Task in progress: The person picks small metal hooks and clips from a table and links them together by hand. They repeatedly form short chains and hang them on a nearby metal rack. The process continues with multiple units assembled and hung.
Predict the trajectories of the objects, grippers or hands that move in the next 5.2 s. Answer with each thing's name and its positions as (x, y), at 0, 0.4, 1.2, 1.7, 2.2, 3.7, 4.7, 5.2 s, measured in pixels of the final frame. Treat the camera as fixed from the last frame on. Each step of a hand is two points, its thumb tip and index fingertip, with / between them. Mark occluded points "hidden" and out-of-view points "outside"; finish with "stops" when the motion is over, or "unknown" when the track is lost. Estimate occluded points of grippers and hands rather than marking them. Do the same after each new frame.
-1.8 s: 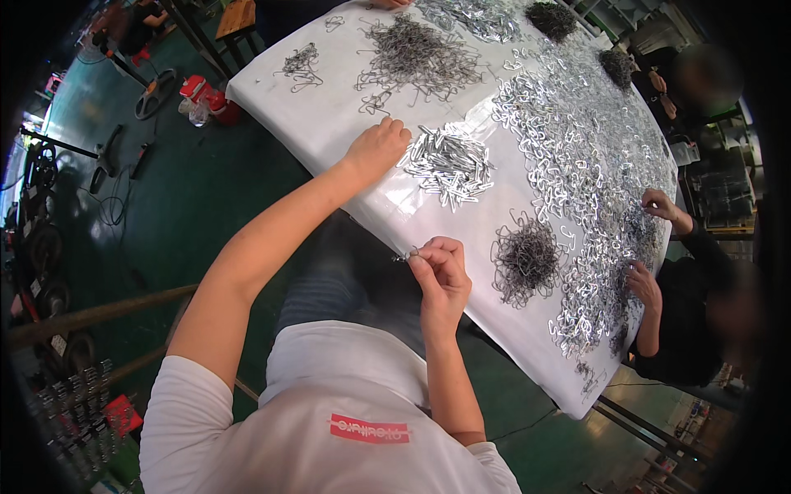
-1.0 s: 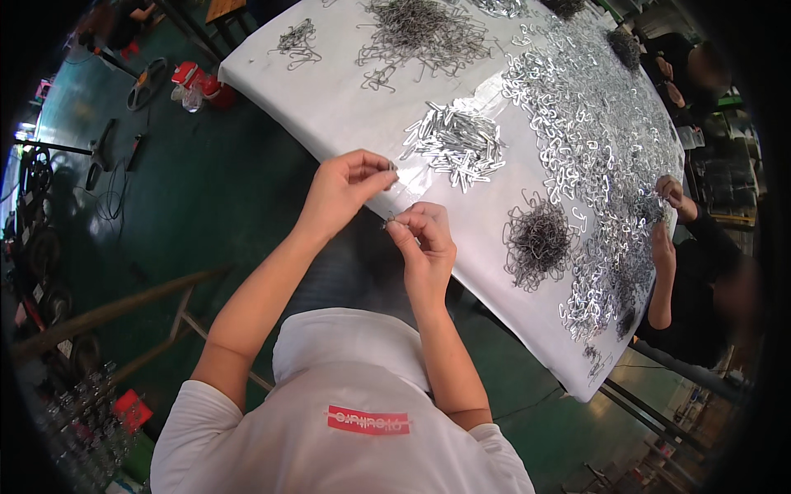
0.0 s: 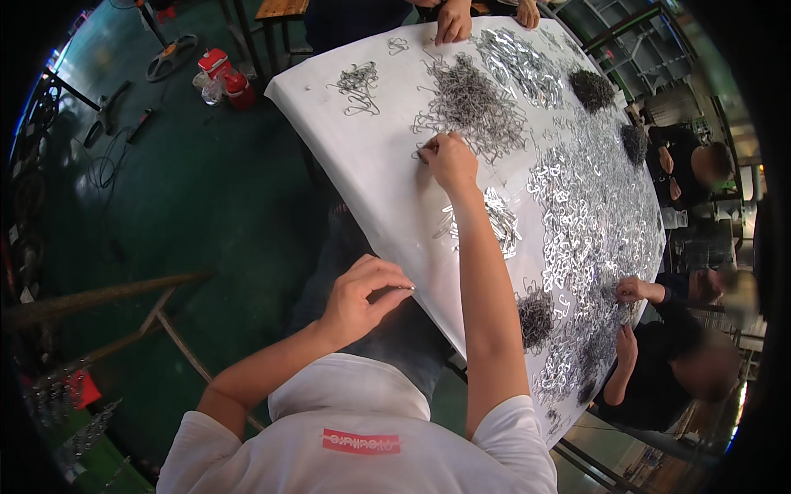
chain of metal hooks and clips: (405, 289) (407, 290) (428, 300) (435, 310) (424, 305) (417, 298) (432, 308) (420, 309)
thin wire hook: (419, 151) (444, 199) (444, 294) hidden hidden hidden hidden hidden
flat silver clip: hidden hidden hidden (439, 226) (440, 267) hidden hidden hidden
left hand: (406, 291)/(408, 284) (407, 295)/(408, 287) (421, 303)/(426, 296) (436, 233)/(435, 228) (435, 278)/(435, 269) (413, 301)/(419, 293) (436, 231)/(437, 220) (432, 241)/(434, 231)
right hand: (426, 146)/(430, 145) (448, 200)/(444, 207) (446, 301)/(443, 300) (447, 308)/(447, 312) (431, 307)/(432, 308) (454, 176)/(455, 177) (441, 312)/(450, 312) (433, 309)/(439, 309)

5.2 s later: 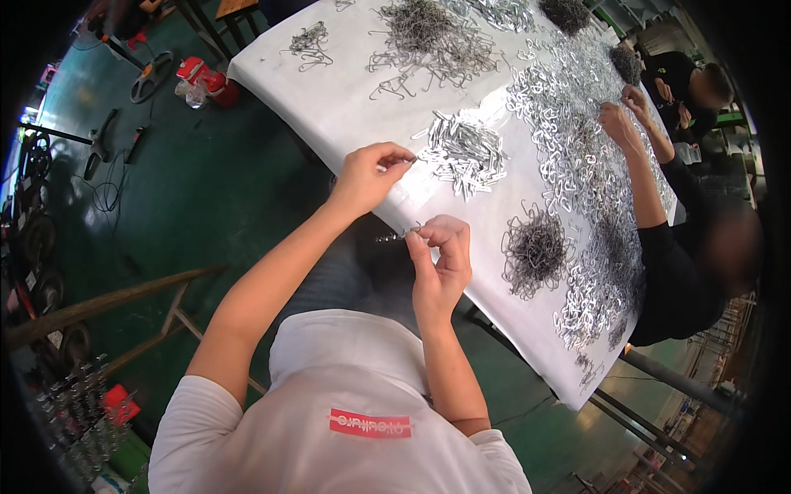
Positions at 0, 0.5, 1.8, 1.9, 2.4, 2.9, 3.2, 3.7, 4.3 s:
chain of metal hooks and clips: (394, 237) (383, 219) (392, 229) (391, 229) (398, 235) (397, 247) (388, 240) (385, 225) (380, 219)
flat silver clip: (415, 158) (402, 204) hidden hidden hidden hidden hidden hidden hidden
thin wire hook: hidden hidden (422, 169) (414, 214) (413, 229) hidden hidden hidden hidden
flat silver clip: hidden hidden hidden hidden hidden hidden (408, 142) (392, 207) hidden
left hand: (406, 170)/(407, 160) (393, 212)/(393, 204) (392, 233)/(394, 224) (390, 234)/(394, 224) (397, 240)/(402, 226) (418, 132)/(418, 126) (404, 151)/(403, 143) (384, 216)/(386, 203) (384, 223)/(384, 213)
right hand: (409, 236)/(416, 234) (392, 226)/(401, 222) (424, 171)/(422, 170) (422, 210)/(420, 208) (412, 236)/(416, 232) (405, 251)/(410, 249) (397, 242)/(402, 239) (383, 233)/(391, 228) (380, 71)/(390, 74)

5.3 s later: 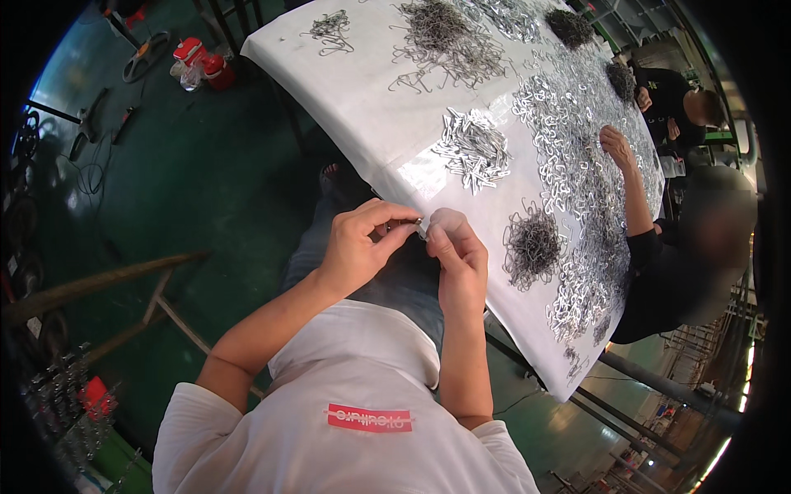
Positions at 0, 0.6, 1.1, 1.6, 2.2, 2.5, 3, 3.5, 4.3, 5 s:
chain of metal hooks and clips: (415, 222) (437, 240) (428, 225) (429, 209) (418, 207) (415, 210) (414, 212) (424, 219) (428, 228) (407, 200)
flat silver clip: hidden (444, 151) (440, 169) (441, 196) hidden hidden hidden hidden hidden hidden
thin wire hook: hidden hidden hidden hidden hidden (417, 73) (447, 177) (440, 215) hidden hidden
flat silver clip: hidden hidden hidden hidden hidden hidden hidden hidden (444, 123) (423, 170)
left hand: (410, 228)/(416, 215) (438, 158)/(440, 150) (433, 178)/(433, 172) (432, 205)/(435, 196) (422, 216)/(420, 206) (416, 219)/(416, 207) (414, 220)/(415, 208) (419, 226)/(423, 215) (440, 136)/(442, 129) (417, 177)/(418, 170)
right hand: (433, 228)/(433, 225) (449, 240)/(453, 240) (436, 229)/(440, 226) (425, 220)/(431, 214) (412, 75)/(414, 71) (419, 80)/(422, 76) (453, 178)/(449, 178) (442, 216)/(443, 214) (433, 232)/(436, 228) (410, 200)/(416, 194)

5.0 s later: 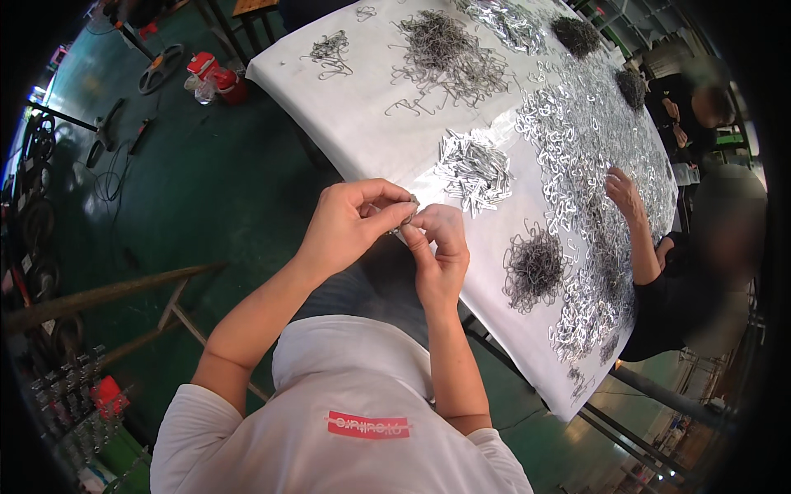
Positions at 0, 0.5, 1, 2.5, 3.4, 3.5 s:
chain of metal hooks and clips: (399, 228) (377, 202) (363, 204) (339, 198) (270, 211) (268, 215)
thin wire hook: hidden hidden hidden (442, 107) (291, 133) (281, 140)
left hand: (407, 208)/(409, 200) (374, 210)/(378, 198) (363, 210)/(362, 196) (329, 200)/(330, 189) (261, 197)/(259, 187) (258, 197)/(255, 186)
right hand: (402, 229)/(408, 223) (415, 158)/(415, 147) (395, 114)/(397, 111) (444, 104)/(454, 107) (300, 128)/(300, 134) (287, 139)/(286, 143)

